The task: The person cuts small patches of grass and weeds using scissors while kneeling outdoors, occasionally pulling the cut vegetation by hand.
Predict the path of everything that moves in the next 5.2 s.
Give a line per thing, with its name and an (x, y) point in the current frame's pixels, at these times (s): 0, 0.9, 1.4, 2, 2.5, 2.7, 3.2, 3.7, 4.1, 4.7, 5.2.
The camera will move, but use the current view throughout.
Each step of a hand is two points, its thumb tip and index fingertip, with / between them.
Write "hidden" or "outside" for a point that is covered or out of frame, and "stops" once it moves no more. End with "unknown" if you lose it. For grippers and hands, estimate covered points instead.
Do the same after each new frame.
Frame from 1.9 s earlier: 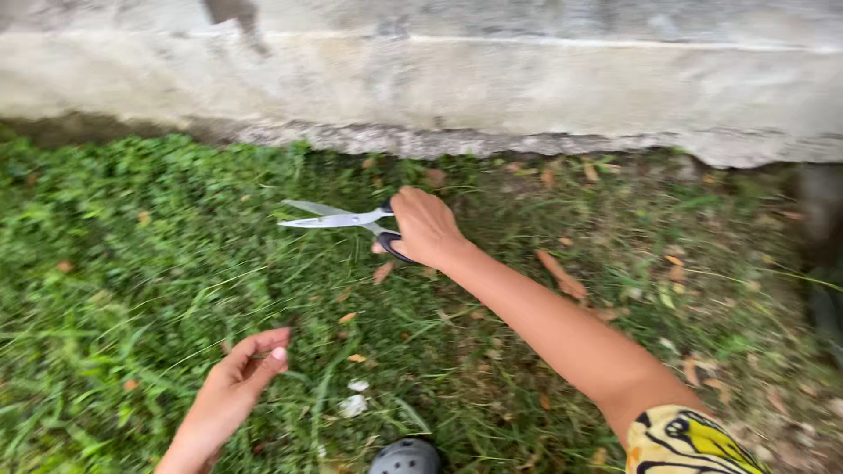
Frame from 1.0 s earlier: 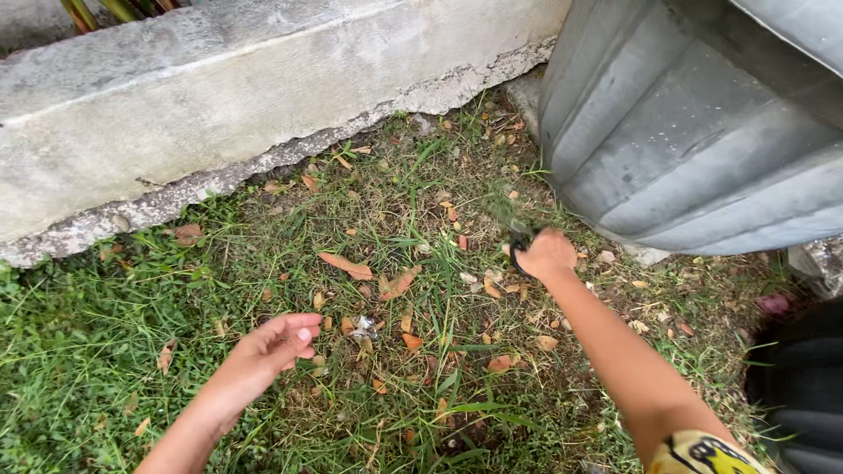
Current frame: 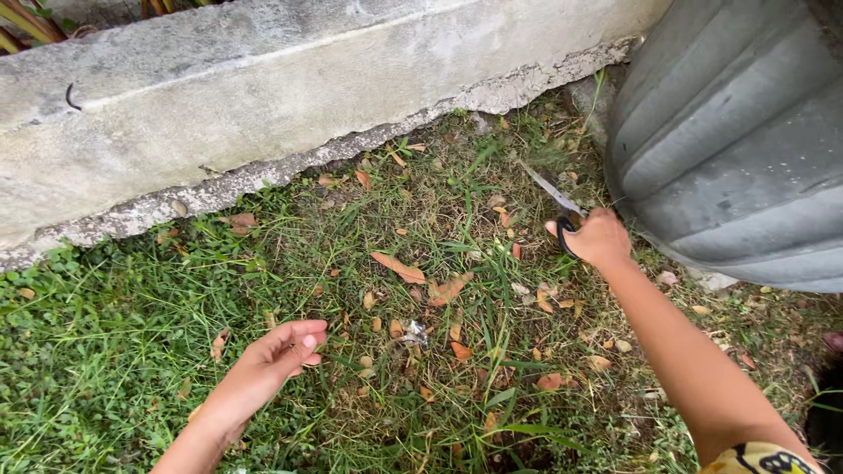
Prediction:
black-handled scissors: (568, 207) (577, 172) (473, 189) (629, 293) (660, 307) (665, 307) (634, 268) (596, 240) (554, 296) (512, 260) (605, 346)
left hand: (314, 335)/(324, 327) (249, 379)/(265, 367) (253, 386)/(272, 374) (261, 397)/(277, 382) outside outside outside outside outside outside (509, 460)/(497, 424)
right hand: (549, 224)/(592, 225) (561, 197)/(593, 203) (473, 217)/(504, 215) (609, 314)/(666, 311) (644, 336)/(692, 342) (645, 325)/(701, 338) (620, 291)/(665, 294) (588, 272)/(627, 270) (552, 326)/(598, 319) (517, 283)/(546, 264) (602, 379)/(632, 347)

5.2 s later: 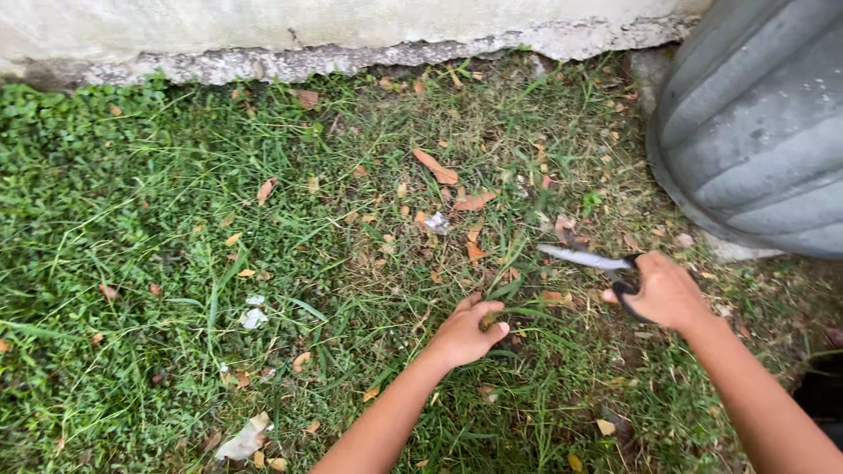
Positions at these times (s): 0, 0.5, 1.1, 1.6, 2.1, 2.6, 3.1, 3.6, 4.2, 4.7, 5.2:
black-handled scissors: (606, 263) (568, 273) (587, 253) (515, 206) (603, 239) (569, 199) (617, 345) (634, 291) (593, 325) (554, 372) (503, 350)
left hand: (506, 327)/(499, 305) (457, 286)/(464, 285) (417, 270)/(405, 258) (411, 248)/(415, 248) (244, 248)/(212, 248) (388, 291)/(389, 275) (464, 361)/(448, 328) (465, 370)/(455, 353) (398, 312)/(395, 314) (395, 317)/(392, 317) (414, 320)/(406, 319)
right hand: (598, 288)/(629, 270) (567, 304)/(601, 299) (579, 285)/(625, 271) (516, 228)/(549, 232) (587, 259)/(628, 264) (565, 234)/(593, 239) (616, 377)/(650, 359) (625, 334)/(666, 322) (591, 364)/(622, 365) (552, 410)/(588, 386) (530, 374)/(542, 356)

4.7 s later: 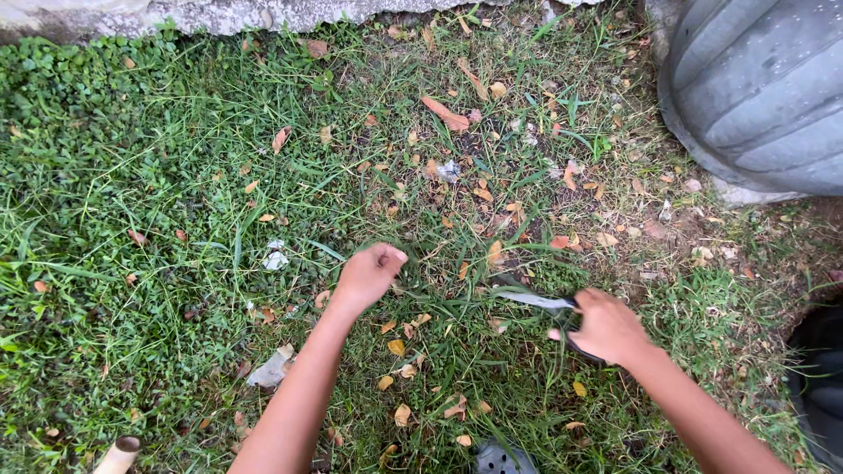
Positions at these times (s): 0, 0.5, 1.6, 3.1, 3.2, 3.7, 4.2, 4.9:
black-handled scissors: (551, 304) (502, 288) (619, 312) (517, 306) (527, 302) (510, 306) (611, 304) (541, 325)
left hand: (398, 254)/(395, 256) (417, 256)/(409, 258) (521, 336)/(504, 261) (494, 297)/(494, 290) (494, 298)/(493, 291) (497, 291)/(497, 287) (471, 328)/(464, 291) (485, 308)/(494, 309)
right hand: (548, 337)/(582, 316) (528, 308)/(539, 291) (620, 344)/(648, 328) (523, 328)/(548, 299) (535, 330)/(562, 299) (518, 330)/(543, 304) (613, 335)/(641, 311) (540, 350)/(573, 331)

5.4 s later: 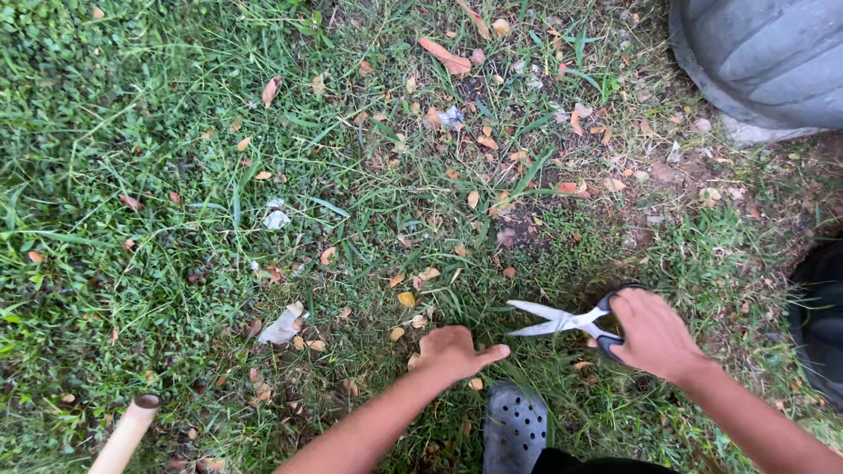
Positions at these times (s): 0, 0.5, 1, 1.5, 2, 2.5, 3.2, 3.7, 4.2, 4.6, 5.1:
black-handled scissors: (577, 321) (511, 313) (607, 303) (601, 347) (517, 297) (576, 241) (565, 250) (487, 197) (551, 182) (514, 114) (490, 144)
left hand: (504, 358)/(451, 363) (471, 336)/(456, 348) (496, 349)/(490, 396) (502, 348)/(510, 367) (496, 373)/(484, 391) (395, 256)/(368, 240) (419, 189)/(404, 135) (349, 122)/(349, 112) (341, 159)/(316, 120) (397, 157)/(380, 136) (342, 180)/(344, 180)
right hand: (593, 342)/(618, 312) (544, 335)/(545, 299) (610, 328)/(640, 306) (604, 374)/(632, 340) (526, 314)/(552, 300) (568, 275)/(608, 264) (557, 281)/(588, 256) (499, 216)/(527, 203) (545, 212)/(584, 190) (510, 147)/(546, 141) (513, 161)/(527, 144)

